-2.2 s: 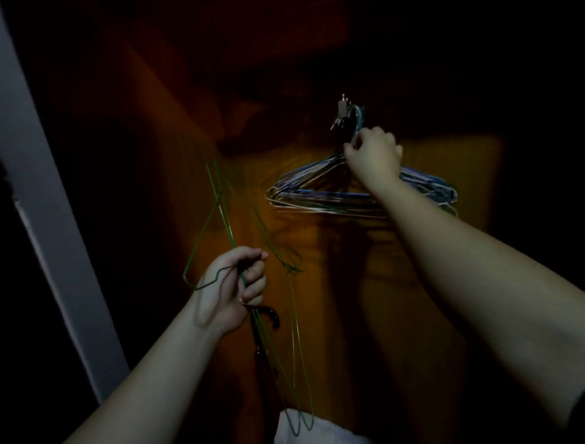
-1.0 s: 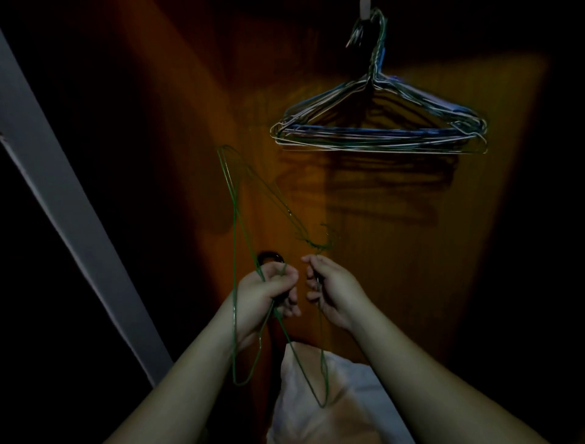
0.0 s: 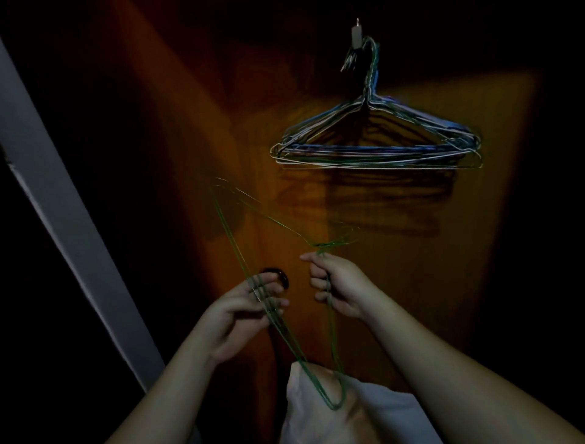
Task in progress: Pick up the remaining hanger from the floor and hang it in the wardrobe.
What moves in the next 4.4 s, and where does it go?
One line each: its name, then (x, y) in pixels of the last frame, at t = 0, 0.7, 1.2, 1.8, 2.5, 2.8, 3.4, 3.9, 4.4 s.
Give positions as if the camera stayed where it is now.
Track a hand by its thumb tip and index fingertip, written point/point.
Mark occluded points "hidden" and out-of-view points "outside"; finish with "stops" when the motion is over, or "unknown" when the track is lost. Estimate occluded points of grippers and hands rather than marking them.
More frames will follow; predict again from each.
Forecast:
green wire hanger: (292, 284) (298, 285) (305, 289) (318, 311) (380, 229) (386, 166) (372, 109) (365, 134) (370, 136)
green wire hanger: (289, 284) (286, 283) (270, 275) (247, 296) (264, 256) (257, 231) (256, 207) (261, 214) (267, 214)
green wire hanger: (285, 286) (283, 282) (268, 275) (246, 295) (263, 256) (257, 230) (255, 207) (261, 213) (266, 214)
left hand: (272, 305)/(282, 279) (241, 253)/(255, 256) (238, 257)/(246, 254) (243, 252)/(258, 259) (253, 215)/(265, 210) (249, 180)/(262, 175) (246, 153)/(260, 148) (254, 158)/(269, 155) (257, 154)/(272, 151)
right hand: (312, 255)/(298, 258) (313, 258)/(301, 266) (327, 265)/(325, 271) (337, 274)/(332, 290) (387, 182)/(384, 190) (397, 125)/(396, 133) (386, 43)/(384, 52) (365, 75)/(363, 82) (368, 78)/(376, 88)

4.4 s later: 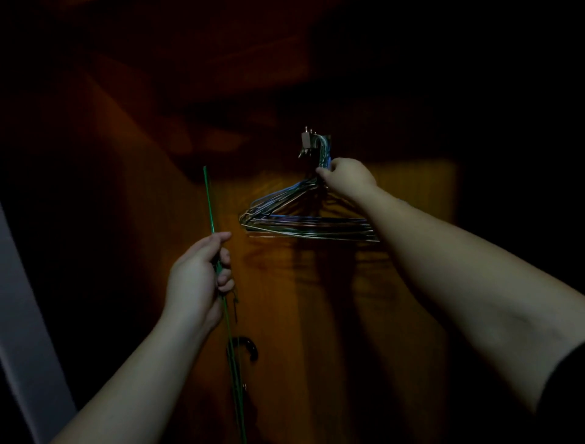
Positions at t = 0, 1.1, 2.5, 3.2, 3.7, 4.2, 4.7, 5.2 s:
green wire hanger: (225, 295) (236, 350) (260, 340) (306, 345) (312, 348) (321, 318) (341, 237) (323, 191)
green wire hanger: (224, 295) (232, 350) (257, 340) (302, 351) (273, 360) (227, 331) (223, 272) (225, 242)
left hand: (217, 237)/(231, 234) (211, 296)/(225, 291) (190, 306)/(194, 300) (298, 346)/(303, 356) (285, 345)/(290, 349) (246, 316)/(252, 320) (246, 258)/(249, 264) (249, 234)/(252, 238)
right hand: (319, 166)/(326, 173) (267, 339)/(257, 351) (288, 314)/(282, 311) (284, 313)/(280, 312) (291, 313)/(288, 313) (317, 282)/(314, 288) (343, 186)/(345, 199) (328, 144)/(330, 150)

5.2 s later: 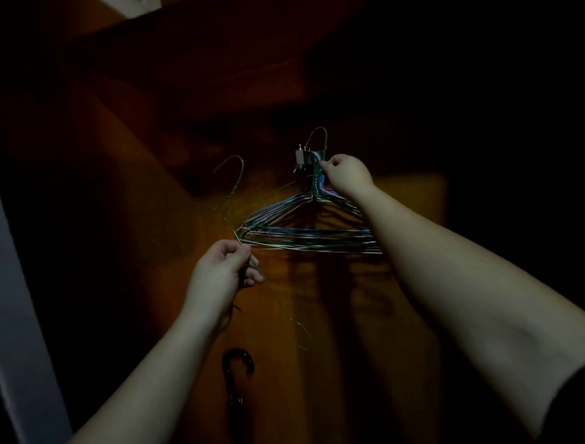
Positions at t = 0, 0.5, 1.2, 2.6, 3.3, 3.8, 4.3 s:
green wire hanger: (318, 203) (314, 224) (318, 224) hidden hidden hidden hidden
green wire hanger: (224, 252) (230, 245) (242, 250) (322, 229) (320, 202) (312, 220) (312, 230)
left hand: (247, 245)/(249, 248) (253, 241)/(256, 246) (265, 242)/(267, 246) (261, 217)/(251, 205) (261, 197)/(257, 202) (253, 217)/(250, 223) (255, 227)/(252, 233)
right hand: (322, 159)/(325, 164) (310, 178)/(312, 184) (314, 181)/(325, 189) (322, 185)/(322, 203) (326, 149)/(329, 160) (313, 169)/(317, 176) (312, 178)/(315, 185)

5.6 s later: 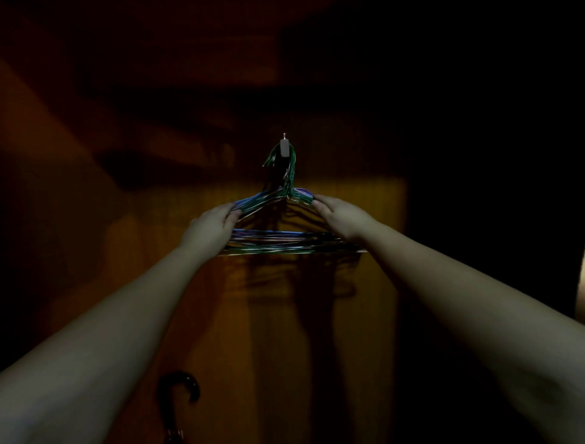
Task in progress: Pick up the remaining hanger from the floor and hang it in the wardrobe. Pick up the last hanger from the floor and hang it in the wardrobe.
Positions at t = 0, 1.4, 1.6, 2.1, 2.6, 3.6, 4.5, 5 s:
left hand: (237, 212)/(232, 205) (286, 384)/(282, 369) outside outside outside outside outside outside
right hand: (314, 200)/(315, 194) (375, 411)/(372, 378) outside outside unknown

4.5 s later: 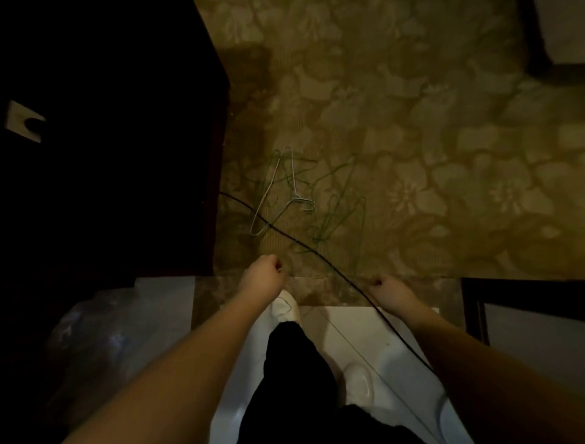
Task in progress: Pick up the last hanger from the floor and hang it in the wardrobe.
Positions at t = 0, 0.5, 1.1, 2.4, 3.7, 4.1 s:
bunch of white and pale blue-green hangers: (279, 194) (279, 194) (280, 190) (302, 187) (306, 208) (302, 211)
bunch of green wire hangers: (340, 243) (340, 243) (339, 236) (344, 231) (339, 217) (321, 219)
left hand: (280, 269)/(279, 266) (273, 228)/(271, 223) (279, 215)/(277, 201) (308, 190)/(306, 193) (316, 196)/(319, 194) (312, 203)/(313, 204)
right hand: (369, 286)/(370, 285) (319, 254)/(336, 244) (314, 246)/(331, 239) (328, 241)/(330, 237) (331, 195)/(335, 198) (315, 205)/(308, 208)

